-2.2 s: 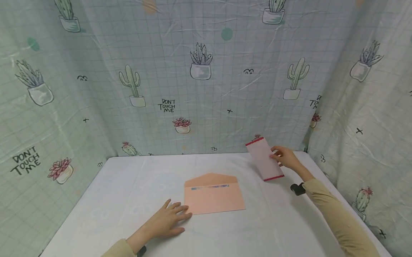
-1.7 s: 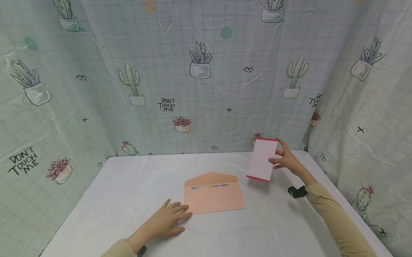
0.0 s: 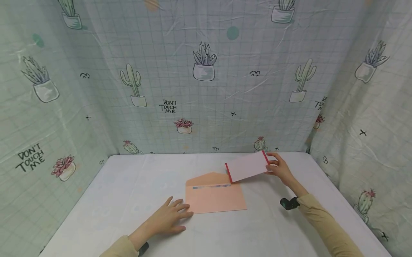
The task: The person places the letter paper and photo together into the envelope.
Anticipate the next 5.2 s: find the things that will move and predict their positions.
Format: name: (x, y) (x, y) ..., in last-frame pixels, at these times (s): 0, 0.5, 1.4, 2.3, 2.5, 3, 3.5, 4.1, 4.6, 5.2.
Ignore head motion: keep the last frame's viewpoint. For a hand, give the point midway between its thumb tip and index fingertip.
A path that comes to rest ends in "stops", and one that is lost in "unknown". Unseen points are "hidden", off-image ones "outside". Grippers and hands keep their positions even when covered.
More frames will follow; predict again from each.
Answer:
folded white letter paper with red edges: (247, 167) (247, 169) (245, 173) (239, 176) (237, 176) (234, 177) (226, 180) (218, 182) (215, 184) (212, 185)
right hand: (266, 160) (264, 162) (262, 166) (255, 164) (253, 164) (249, 165) (240, 168) (232, 172) (227, 174) (225, 176)

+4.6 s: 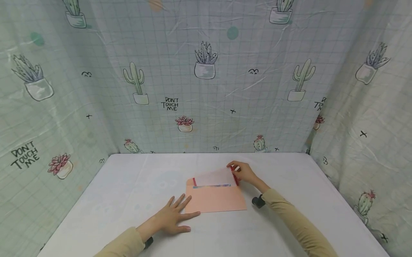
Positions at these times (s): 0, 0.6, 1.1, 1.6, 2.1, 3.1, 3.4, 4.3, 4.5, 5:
right hand: (228, 170) (226, 172) (228, 176) (230, 180) (228, 181) (230, 184) (230, 184) (232, 185) (230, 185) (219, 188)

